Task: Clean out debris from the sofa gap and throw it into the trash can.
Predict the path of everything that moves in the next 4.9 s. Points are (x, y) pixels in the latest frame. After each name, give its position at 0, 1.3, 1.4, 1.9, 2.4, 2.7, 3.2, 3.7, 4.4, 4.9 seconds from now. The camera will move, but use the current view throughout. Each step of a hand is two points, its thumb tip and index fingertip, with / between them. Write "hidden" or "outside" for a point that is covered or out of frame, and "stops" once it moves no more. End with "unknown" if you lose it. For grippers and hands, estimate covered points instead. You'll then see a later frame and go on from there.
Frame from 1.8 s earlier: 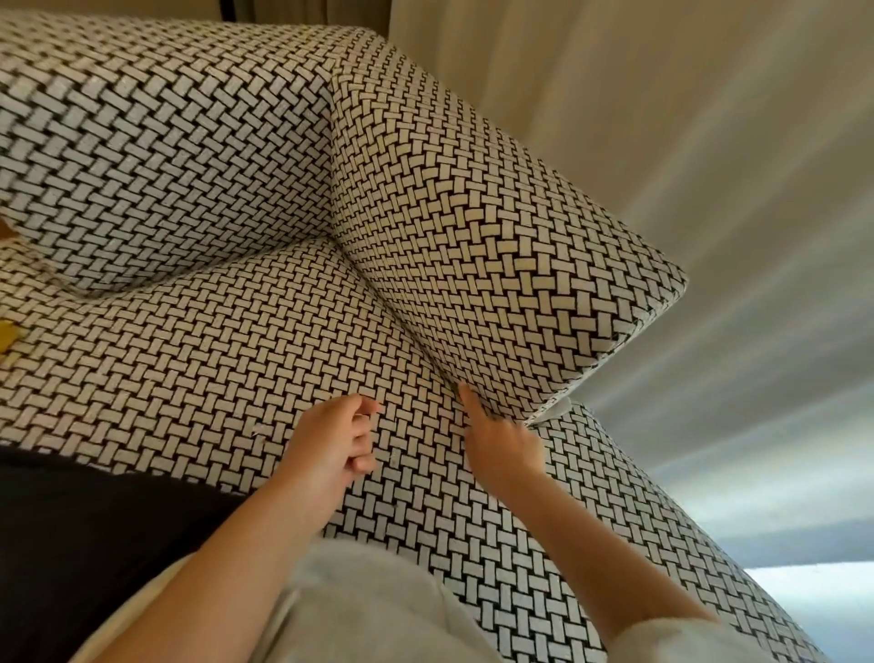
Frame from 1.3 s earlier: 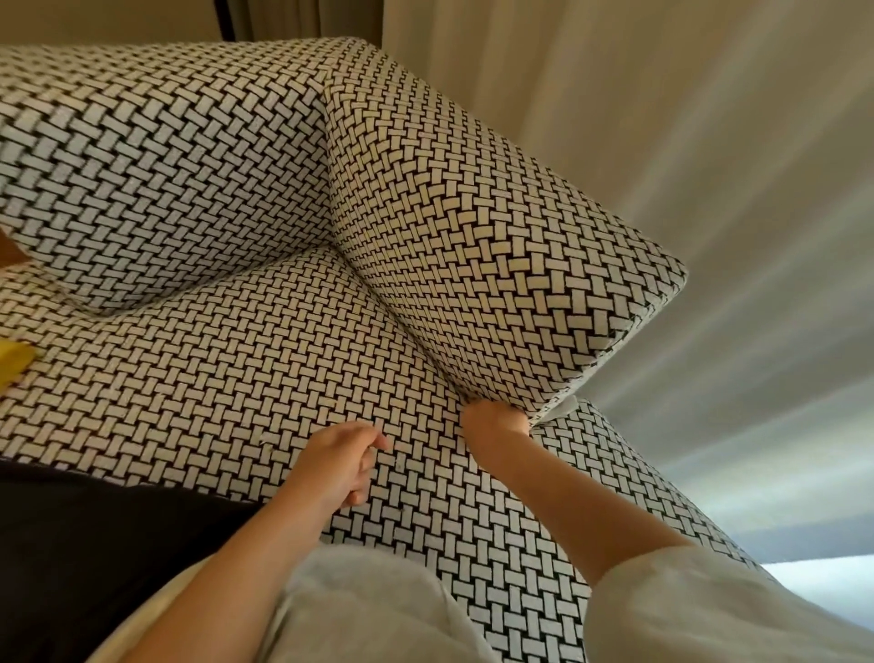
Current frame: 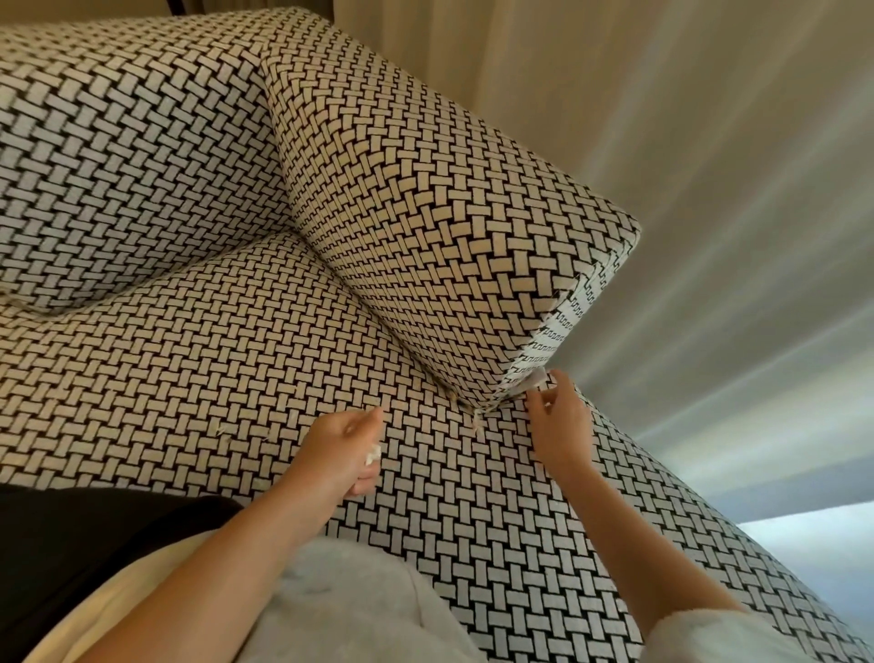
white folded paper scrap: (373, 452) (393, 454) (388, 448) (387, 445) (385, 439) (383, 438) (354, 422) (181, 361) outside outside
crumpled grayish paper debris: (533, 380) hidden hidden (535, 380) (538, 382) (538, 382) (438, 418) (233, 404) outside outside
left hand: (386, 411)/(393, 425) (389, 425)/(409, 453) (385, 422)/(403, 451) (384, 417)/(401, 443) (384, 412)/(402, 434) (379, 410)/(398, 426) (347, 398)/(369, 406) (167, 328)/(209, 353) outside outside
right hand: (533, 384)/(543, 369) (504, 407)/(514, 395) (518, 406)/(548, 375) (500, 393)/(525, 367) (513, 385)/(522, 373) (522, 386)/(527, 371) (442, 410)/(425, 407) (222, 307)/(205, 341) outside outside

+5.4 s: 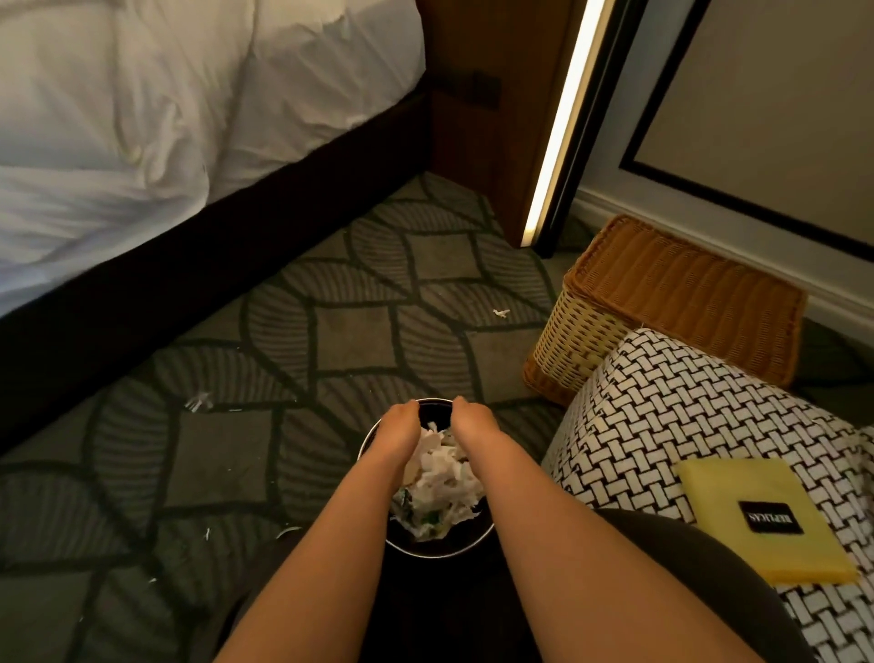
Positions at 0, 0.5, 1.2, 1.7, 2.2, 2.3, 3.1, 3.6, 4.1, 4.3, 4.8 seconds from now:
left hand: (412, 406)/(420, 416) (481, 392)/(504, 407) outside unknown
right hand: (462, 400)/(459, 417) (518, 352)/(489, 371) outside unknown

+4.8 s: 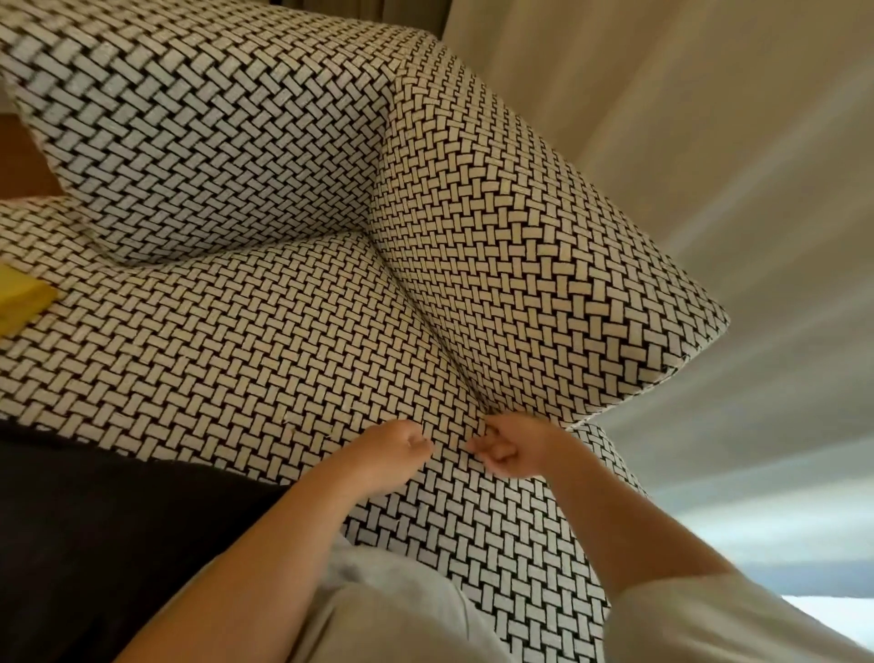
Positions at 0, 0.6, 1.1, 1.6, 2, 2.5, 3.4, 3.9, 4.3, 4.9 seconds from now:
small white wrapper scrap: hidden hidden (447, 382) (257, 323) outside outside hidden hidden hidden hidden
yellow packet with black label: (19, 298) (19, 298) (19, 298) (19, 298) (19, 298) (19, 298) (19, 298) outside outside outside
left hand: (431, 440)/(428, 452) (435, 447)/(434, 457) (415, 395)/(413, 399) (258, 328)/(292, 338) outside outside outside outside outside outside
right hand: (483, 422)/(471, 438) (483, 402)/(477, 395) (441, 385)/(434, 385) (260, 334)/(255, 315) outside outside outside outside outside outside

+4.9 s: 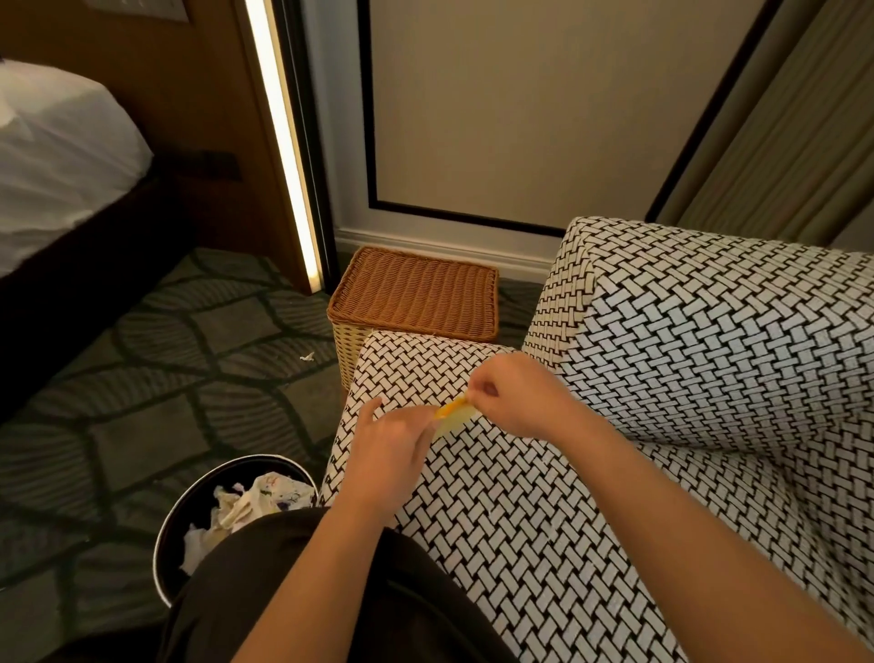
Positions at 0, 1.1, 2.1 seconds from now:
yellow packet with black label: (456, 414) (412, 389) (429, 312)
left hand: (433, 415)/(442, 408) (378, 360)/(396, 359) (407, 309)/(421, 326)
right hand: (462, 386)/(465, 402) (429, 367)/(423, 375) (436, 322)/(432, 313)

